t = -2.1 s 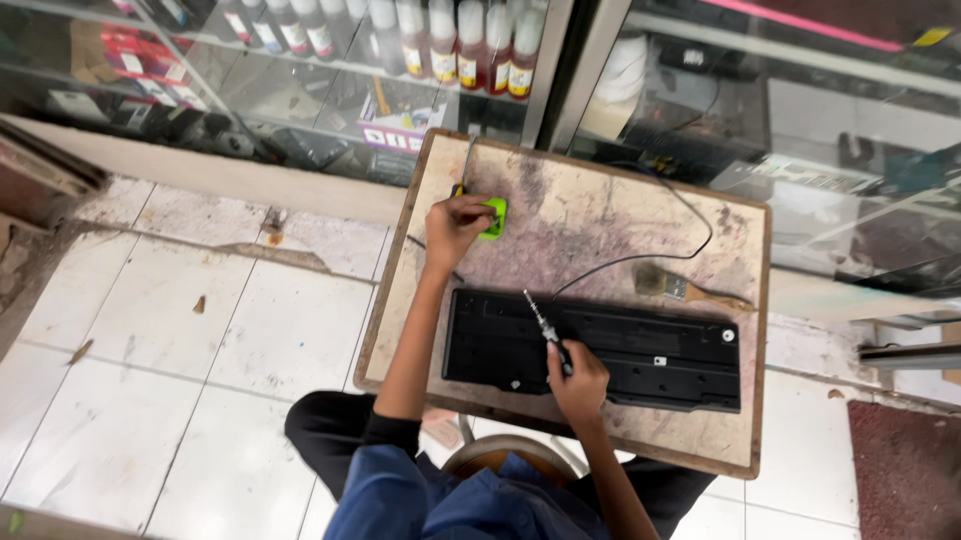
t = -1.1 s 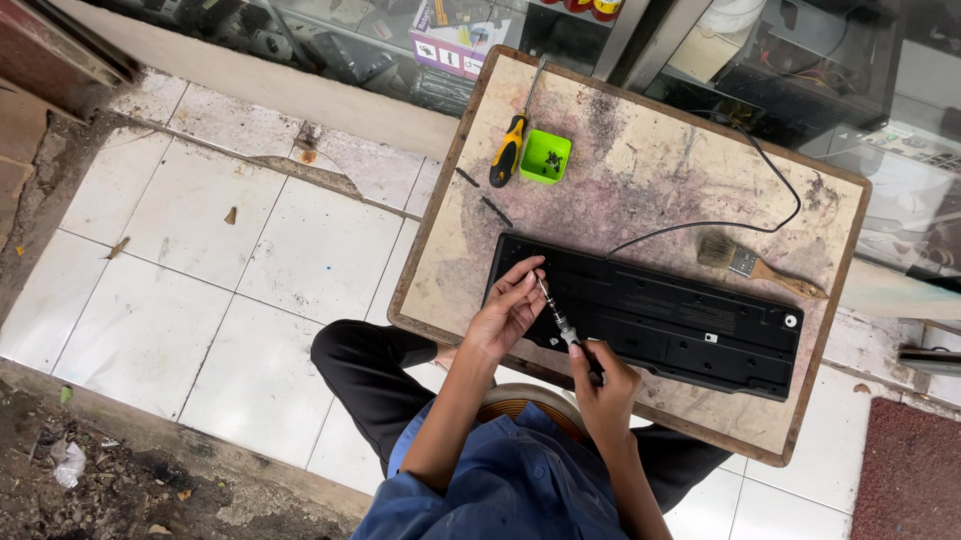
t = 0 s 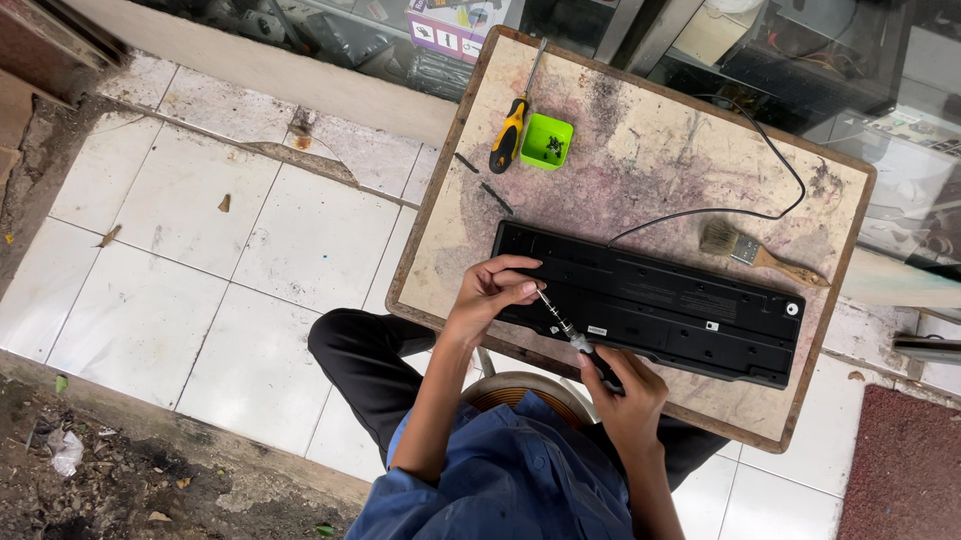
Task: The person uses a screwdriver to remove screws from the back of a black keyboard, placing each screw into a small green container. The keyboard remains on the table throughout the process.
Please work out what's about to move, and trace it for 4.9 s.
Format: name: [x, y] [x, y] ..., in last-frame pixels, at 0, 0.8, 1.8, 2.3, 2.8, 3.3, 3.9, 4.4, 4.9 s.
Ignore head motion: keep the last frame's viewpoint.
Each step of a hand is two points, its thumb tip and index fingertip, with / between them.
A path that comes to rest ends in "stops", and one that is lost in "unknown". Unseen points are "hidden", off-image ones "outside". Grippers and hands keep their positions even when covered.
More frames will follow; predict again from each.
black and silver screwdriver: [580, 342] [579, 349] [611, 285] [609, 278] [616, 277] [618, 273] [612, 259] stops
tiny black screw: [536, 287] [562, 301] [567, 253] [563, 250] [569, 250] [583, 248] stops
left hand: [536, 287]/[539, 265] [562, 295]/[558, 275] [578, 307]/[579, 271] [579, 307]/[579, 272] [565, 254]/[574, 245] [579, 252]/[582, 251] stops
right hand: [582, 358]/[592, 351] [582, 364]/[577, 365] [618, 295]/[620, 283] [616, 287]/[616, 275] [625, 286]/[626, 277] [621, 288]/[626, 275] [637, 270]/[638, 280] [625, 269]/[638, 272] [623, 268]/[626, 257]

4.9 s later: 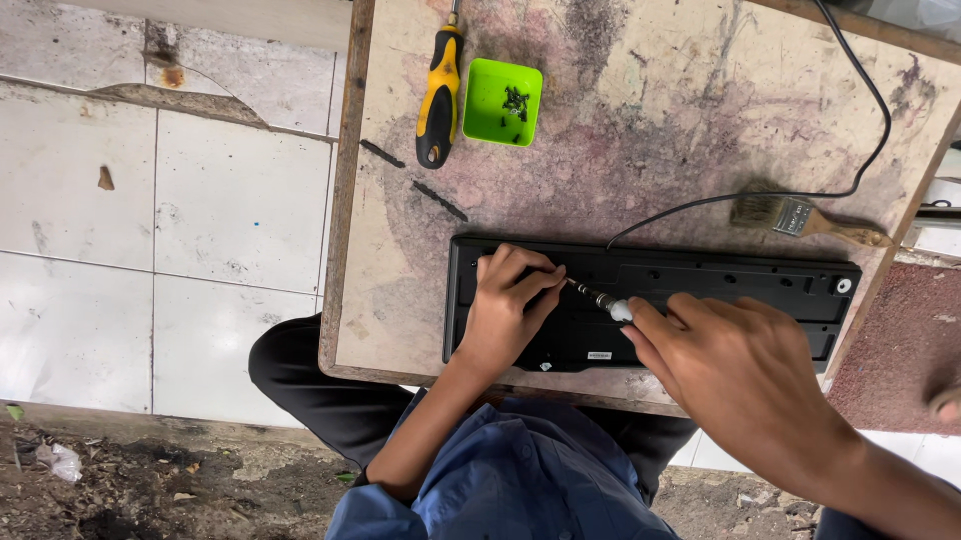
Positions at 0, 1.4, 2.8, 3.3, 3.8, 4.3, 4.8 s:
black and silver screwdriver: [619, 309] [595, 301] [643, 294] [632, 393] [630, 413] [628, 422] [611, 423]
tiny black screw: [566, 278] hidden hidden hidden [567, 356] [564, 374] [568, 378]
left hand: [565, 278]/[562, 279] [561, 285]/[560, 280] [559, 282]/[559, 280] [531, 313]/[561, 318] [564, 360]/[584, 358] [558, 373]/[574, 369] [565, 378]/[576, 373]
right hand: [634, 334]/[635, 313] [659, 319]/[631, 305] [663, 322]/[662, 285] [641, 411]/[646, 396] [639, 429]/[647, 418] [631, 435]/[643, 427] [617, 445]/[621, 422]

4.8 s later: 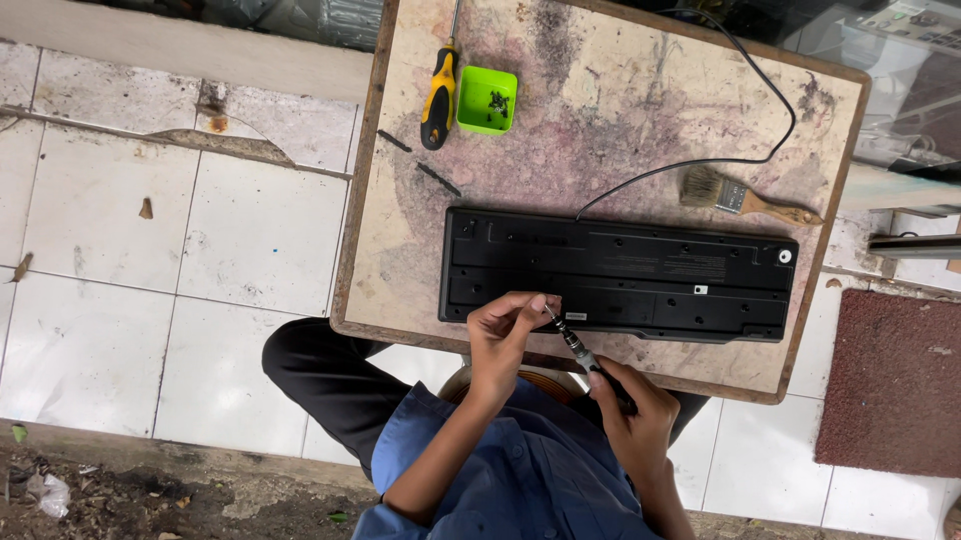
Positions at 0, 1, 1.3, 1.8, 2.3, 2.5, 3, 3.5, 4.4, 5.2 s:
black and silver screwdriver: [587, 360] [605, 257] [587, 244] [571, 244] [567, 246] [565, 244] [564, 240] [561, 239] hidden hidden
tiny black screw: [545, 305] [546, 239] [532, 239] [524, 242] [522, 243] [520, 243] [523, 241] hidden hidden hidden
left hand: [542, 302]/[552, 303] [530, 277]/[523, 256] [535, 279]/[522, 245] [534, 279]/[520, 245] [535, 281]/[521, 245] [533, 281]/[521, 245] [534, 279]/[521, 245] [533, 280]/[525, 244] [539, 278]/[532, 254] [539, 281]/[537, 249]
right hand: [593, 378]/[596, 360] [624, 274]/[619, 245] [609, 264]/[597, 240] [592, 259]/[580, 237] [584, 260]/[577, 239] [577, 256]/[575, 238] [579, 250]/[578, 237] [579, 229]/[580, 230] [527, 213]/[535, 228] [539, 199]/[549, 210]

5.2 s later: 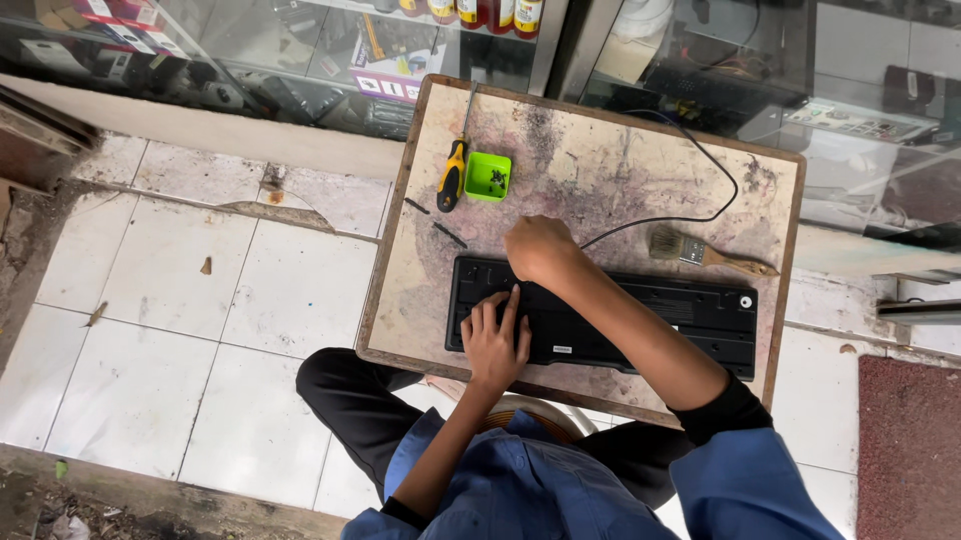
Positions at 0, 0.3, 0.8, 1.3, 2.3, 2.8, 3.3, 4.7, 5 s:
black and silver screwdriver: hidden hidden hidden [599, 285] [606, 283] [606, 287] [568, 316] [565, 349] [610, 315]
tiny black screw: hidden hidden hidden hidden hidden hidden [526, 260] [540, 302] [563, 283]
left hand: [522, 317]/[519, 290] [524, 309]/[518, 288] [520, 318]/[514, 294] [475, 193]/[485, 188] [483, 170]/[488, 167] [485, 177]/[480, 173] [518, 268]/[524, 250] [539, 297]/[541, 286] [542, 316]/[544, 303]
right hand: [524, 253]/[532, 261] [534, 266]/[534, 274] [500, 259]/[508, 261] [605, 298]/[605, 309] [609, 296]/[608, 307] [607, 297]/[607, 310] [573, 335]/[572, 319] [566, 363]/[570, 348] [617, 336]/[614, 313]

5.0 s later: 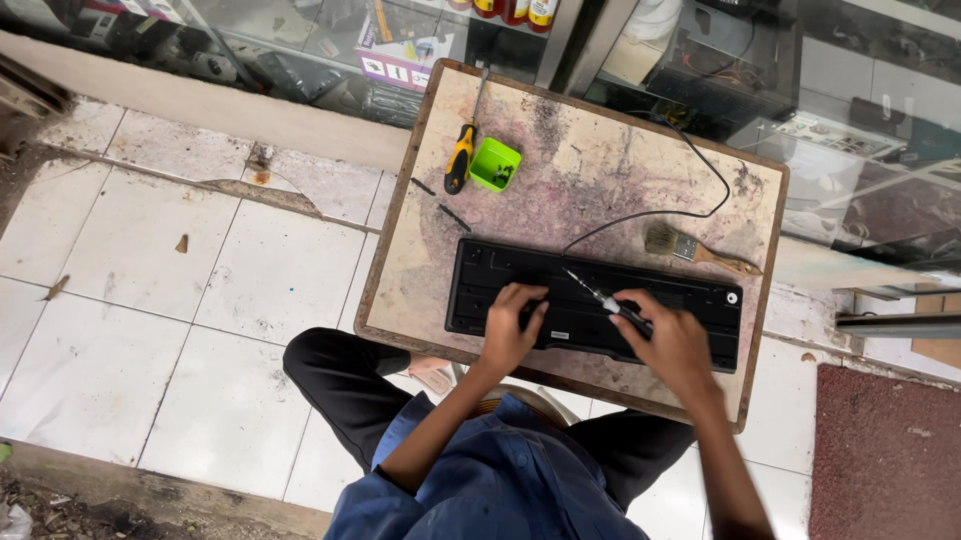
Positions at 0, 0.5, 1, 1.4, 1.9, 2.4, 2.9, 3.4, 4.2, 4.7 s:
black and silver screwdriver: [611, 305] [589, 279] [584, 280] [590, 281] [594, 284] [595, 288] [583, 272] [577, 271] [570, 263] hidden
left hand: [545, 303]/[547, 290] [541, 314]/[550, 304] [541, 314]/[550, 304] [535, 289]/[540, 275] [558, 275]/[561, 268] [562, 281]/[564, 266] [540, 286]/[528, 257] [539, 284]/[527, 257] [541, 286]/[534, 260] [552, 285]/[546, 264]
right hand: [618, 325]/[616, 302] [604, 287]/[598, 275] [598, 287]/[594, 275] [605, 289]/[600, 278] [608, 295]/[601, 283] [609, 297]/[603, 287] [596, 281]/[592, 271] [590, 280]/[589, 269] [584, 258]/[595, 268] [573, 258]/[577, 253]

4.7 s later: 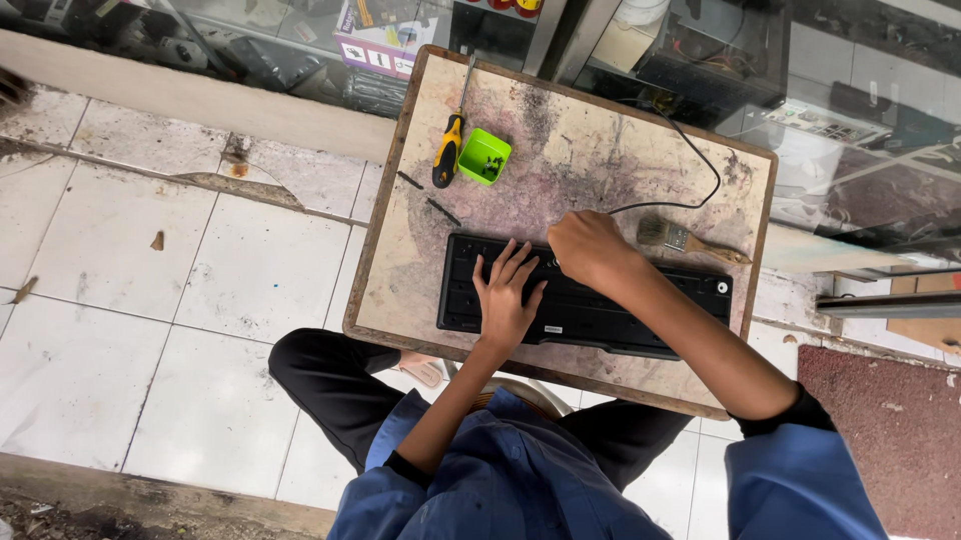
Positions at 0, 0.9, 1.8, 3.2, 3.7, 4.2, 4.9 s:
black and silver screwdriver: hidden hidden [577, 282] [602, 286] stops
left hand: [543, 280]/[538, 260] [540, 281]/[538, 259] [539, 251]/[535, 226] [487, 154]/[497, 160] [485, 147]/[495, 152] [486, 159]/[493, 151] [479, 158]/[493, 159]
right hand: [564, 252]/[569, 247] [541, 259]/[552, 249] [577, 278]/[608, 293] [602, 296]/[604, 301] stops

